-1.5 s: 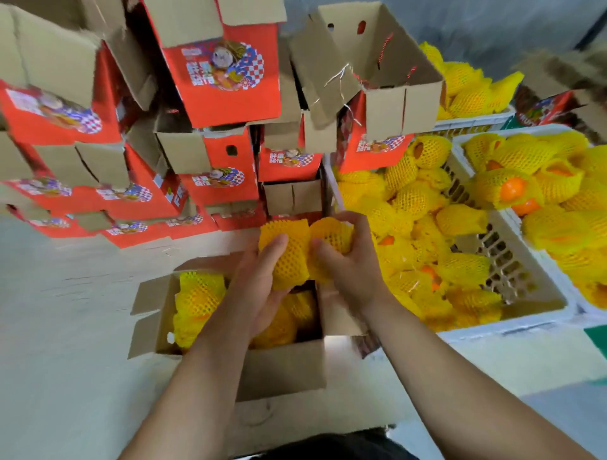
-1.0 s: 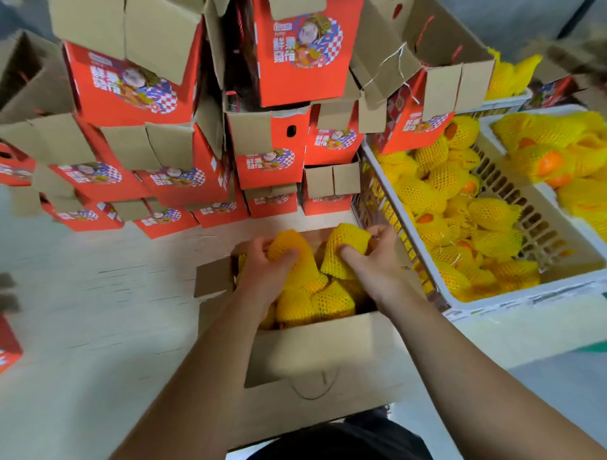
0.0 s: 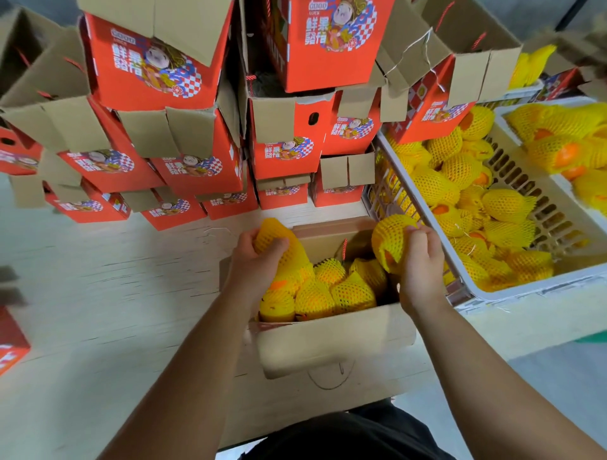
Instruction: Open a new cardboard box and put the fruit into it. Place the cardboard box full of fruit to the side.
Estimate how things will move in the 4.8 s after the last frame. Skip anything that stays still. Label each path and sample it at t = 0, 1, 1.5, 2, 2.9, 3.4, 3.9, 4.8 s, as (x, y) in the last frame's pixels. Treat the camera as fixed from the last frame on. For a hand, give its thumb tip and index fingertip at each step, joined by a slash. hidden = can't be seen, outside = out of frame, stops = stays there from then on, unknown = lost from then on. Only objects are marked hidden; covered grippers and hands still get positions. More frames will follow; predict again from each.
red cardboard fruit box: (327, 294) (327, 294) (327, 294) (326, 290) (134, 344) outside outside outside
red cardboard fruit box: (11, 340) (11, 340) (11, 340) (11, 340) (11, 340) (11, 340) (11, 340) outside
fruit in yellow foam net: (283, 252) (300, 264) (312, 272) outside stops
fruit in yellow foam net: (393, 243) (351, 296) (340, 264) outside stops
left hand: (286, 237)/(270, 228) (309, 257)/(287, 250) (329, 282)/(301, 246) (284, 270)/(275, 240) (28, 396)/(31, 370) outside outside outside
right hand: (411, 231)/(404, 225) (328, 274)/(347, 282) (339, 260)/(352, 244) (373, 267)/(381, 246) (211, 299)/(197, 274) (9, 414)/(0, 381) outside outside

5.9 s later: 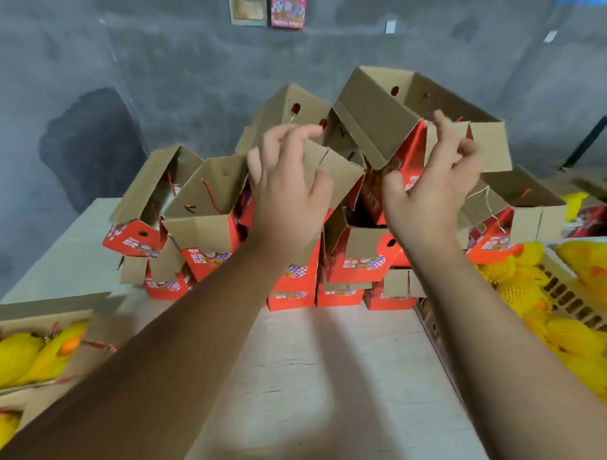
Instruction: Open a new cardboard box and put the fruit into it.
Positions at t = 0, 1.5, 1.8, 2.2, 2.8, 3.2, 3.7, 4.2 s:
red cardboard fruit box: (417, 138) (435, 394) (392, 414) (387, 412) stops
fruit in yellow foam net: hidden hidden hidden hidden (566, 336) (575, 320) (544, 320) (541, 314)
left hand: (313, 174)/(315, 134) (349, 365)/(351, 340) (324, 413)/(323, 433) (466, 377)/(475, 384) (547, 343)/(540, 347) (581, 332)/(535, 319) (582, 329)/(525, 298) (577, 323)/(520, 293)
right hand: (398, 176)/(440, 121) outside (480, 452)/(468, 426) (499, 413)/(482, 388) (564, 353)/(576, 316) (580, 325)/(575, 309) (513, 342)/(506, 324) (531, 326)/(542, 310)

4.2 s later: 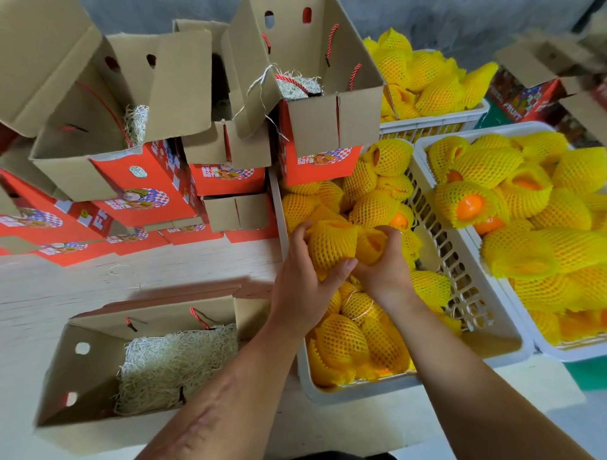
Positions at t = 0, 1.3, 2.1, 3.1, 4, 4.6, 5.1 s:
fruit in yellow foam net: (331, 247) (150, 347) stops
fruit in yellow foam net: (371, 245) (180, 344) (186, 346) stops
fruit in yellow foam net: hidden hidden hidden (353, 274) (304, 250) (92, 297) (90, 320)
fruit in yellow foam net: hidden hidden hidden hidden (348, 227) (157, 291) (141, 296)
left hand: (352, 257)/(313, 221) (136, 331)/(142, 324) (338, 283)/(342, 286) (370, 276)/(343, 274) (308, 250)/(295, 231) (74, 291)/(111, 270) (90, 325)/(114, 308)
right hand: (344, 256)/(372, 234) (175, 352)/(154, 355) (352, 286)/(351, 279) (356, 250)/(351, 249) (325, 239)/(347, 225) (131, 290)/(135, 294) (87, 320)/(137, 302)

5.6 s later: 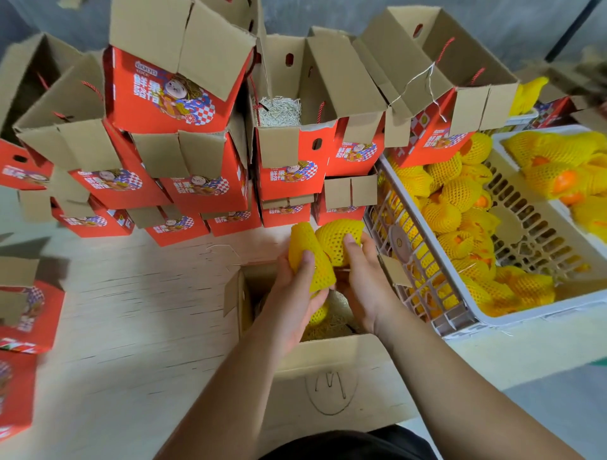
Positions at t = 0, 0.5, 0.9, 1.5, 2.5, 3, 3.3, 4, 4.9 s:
fruit in yellow foam net: (310, 258) (301, 301) (282, 309) (283, 333) stops
fruit in yellow foam net: (340, 242) (338, 282) (344, 298) (353, 298) (353, 298) (353, 298) (353, 298) (353, 298) hidden
fruit in yellow foam net: hidden hidden hidden hidden (451, 215) (481, 215) (477, 216) (471, 206) (291, 293)
fruit in yellow foam net: hidden hidden hidden hidden hidden hidden hidden (481, 203) (338, 296)
left hand: (313, 252)/(306, 240) (306, 295)/(296, 283) (286, 318)/(273, 288) (455, 233)/(460, 237) (460, 230)/(456, 227) (504, 214)/(453, 218) (504, 221)/(451, 204) (499, 205)/(453, 191) (300, 273)/(283, 275)
right hand: (345, 234)/(341, 233) (327, 290)/(342, 274) (336, 297)/(359, 279) (447, 239)/(440, 230) (472, 210)/(462, 182) (491, 202)/(462, 211) (496, 187)/(473, 188) (481, 207)/(468, 197) (336, 302)/(340, 286)

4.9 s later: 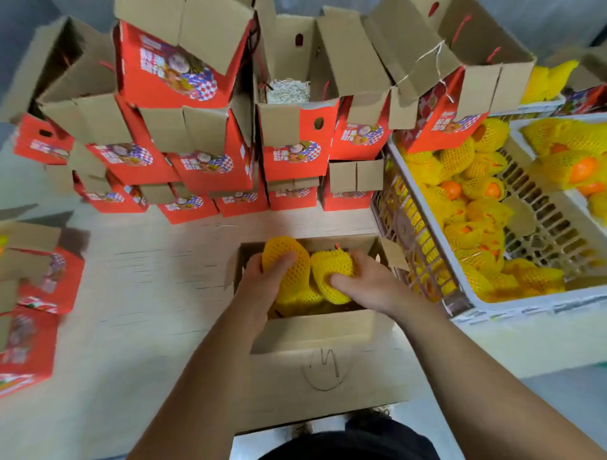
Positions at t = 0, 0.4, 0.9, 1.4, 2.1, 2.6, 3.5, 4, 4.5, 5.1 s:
fruit in yellow foam net: (286, 268) (297, 284) (308, 294) (299, 303) (313, 306) (323, 309) (323, 309) (323, 309) (323, 309) hidden
fruit in yellow foam net: (332, 275) (344, 293) hidden hidden hidden (407, 269) (407, 269) (407, 269) (407, 269) hidden
fruit in yellow foam net: hidden hidden hidden hidden hidden (516, 207) (490, 212) (480, 203) (478, 191) (360, 230)
fruit in yellow foam net: hidden hidden hidden hidden hidden hidden (534, 172) (495, 183) (507, 183) (412, 223)
left hand: (294, 249)/(280, 252) (305, 270)/(280, 271) (300, 264)/(308, 274) (265, 278)/(278, 271) (382, 242)/(390, 239) (482, 212)/(478, 213) (523, 219)/(473, 192) (493, 217)/(471, 182) (486, 205)/(470, 167) (368, 215)/(355, 209)
right hand: (329, 278)/(335, 265) (320, 320)/(327, 307) (310, 287)/(310, 279) (305, 325)/(307, 294) (375, 247)/(374, 240) (493, 222)/(498, 205) (492, 209)/(480, 200) (479, 202)/(491, 177) (490, 194)/(504, 179) (407, 220)/(398, 202)

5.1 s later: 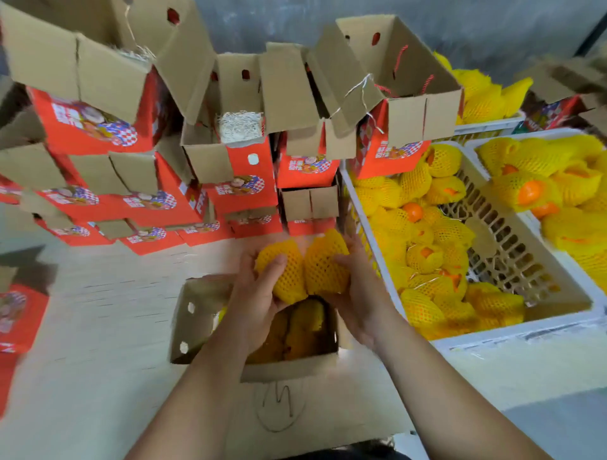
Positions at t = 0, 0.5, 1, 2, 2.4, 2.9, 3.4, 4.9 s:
fruit in yellow foam net: (282, 269) (225, 313) (201, 323) (234, 313) (234, 313) (234, 313) (234, 313) hidden
fruit in yellow foam net: (326, 263) (243, 329) (250, 324) (266, 309) (266, 309) (266, 309) (266, 309) hidden
fruit in yellow foam net: hidden hidden hidden (416, 216) (412, 217) (415, 223) (414, 220) (219, 302)
fruit in yellow foam net: hidden hidden hidden (445, 168) (445, 168) (445, 168) (448, 169) (287, 306)
left hand: (290, 253)/(279, 247) (233, 298)/(204, 289) (238, 288)/(234, 281) (403, 220)/(395, 225) (414, 227)/(392, 226) (422, 235)/(393, 213) (421, 234)/(392, 209) (225, 294)/(215, 289)
right hand: (328, 257)/(322, 238) (250, 300)/(276, 298) (260, 303)/(261, 290) (435, 217)/(447, 199) (430, 221)/(445, 203) (432, 191)/(438, 171) (448, 187)/(441, 162) (270, 303)/(304, 293)

